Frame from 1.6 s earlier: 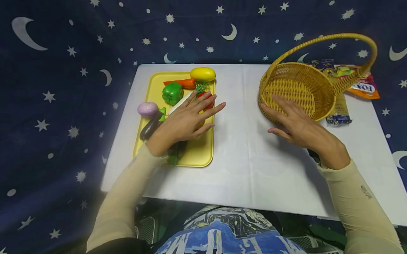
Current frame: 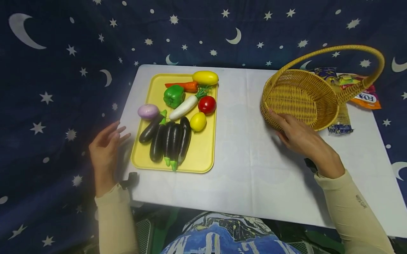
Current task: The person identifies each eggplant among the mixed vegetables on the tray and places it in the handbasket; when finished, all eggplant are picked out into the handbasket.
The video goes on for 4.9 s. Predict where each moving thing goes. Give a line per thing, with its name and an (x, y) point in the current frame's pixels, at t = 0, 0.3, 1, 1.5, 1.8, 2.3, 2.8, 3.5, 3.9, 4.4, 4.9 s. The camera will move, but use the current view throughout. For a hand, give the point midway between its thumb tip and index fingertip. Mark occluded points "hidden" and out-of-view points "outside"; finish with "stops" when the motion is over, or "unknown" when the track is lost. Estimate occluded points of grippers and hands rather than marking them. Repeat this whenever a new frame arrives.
wicker handbasket: (300, 100) (300, 100) (300, 100) (300, 100) (299, 101) (299, 101) (297, 102) (296, 103) (293, 105) (289, 110) (287, 112)
left hand: (117, 129) (122, 132) (137, 140) (137, 140) (137, 141) (137, 141) (137, 141) (137, 147) stops
right hand: (275, 124) (275, 125) (274, 126) (280, 122) (283, 123) (283, 125) (281, 126) (280, 126) (276, 128) (272, 135) (271, 138)

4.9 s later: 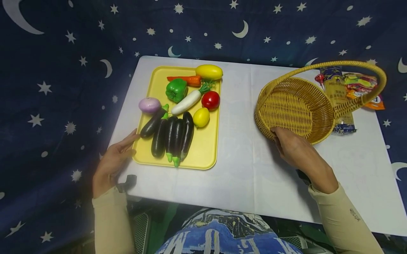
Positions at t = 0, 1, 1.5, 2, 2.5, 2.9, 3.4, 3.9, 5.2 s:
dark eggplant with green stem: (178, 139) (178, 139) (178, 139) (178, 138) (177, 138) (181, 137) (211, 131) (256, 122) (284, 91)
right hand: (276, 137) (190, 160) (178, 170) (177, 168) (176, 169) (180, 167) (226, 144) (283, 135) (299, 92)

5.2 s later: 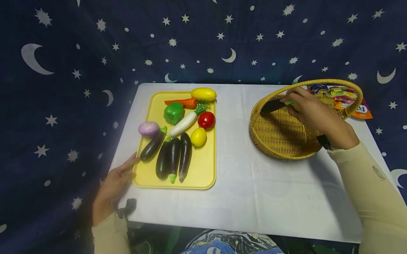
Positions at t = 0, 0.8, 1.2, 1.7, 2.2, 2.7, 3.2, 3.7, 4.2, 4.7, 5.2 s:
dark eggplant with green stem: (275, 106) (273, 108) (274, 107) (273, 112) (273, 113) (274, 114) (274, 113) (274, 113) (273, 115) stops

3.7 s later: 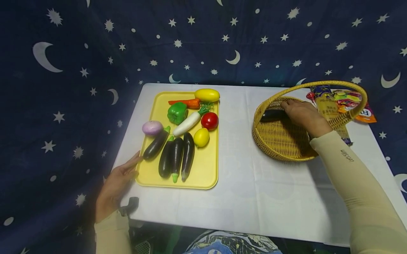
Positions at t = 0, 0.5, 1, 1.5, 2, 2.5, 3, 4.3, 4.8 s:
right hand: (289, 107) (291, 108) (290, 107) (289, 115) (263, 135) (226, 155) (202, 165) (184, 179) (185, 179)

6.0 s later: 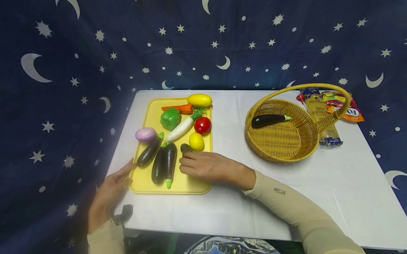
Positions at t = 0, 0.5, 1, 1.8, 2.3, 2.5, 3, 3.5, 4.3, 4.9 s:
slender dark purple eggplant: (187, 150) (187, 149) (187, 150) (218, 141) (245, 134) (257, 131) (272, 121) (268, 122) (275, 119) (271, 122)
right hand: (190, 166) (194, 161) (196, 161) (229, 148) (260, 141) (273, 137) (292, 121) (276, 116) (293, 114) (293, 118)

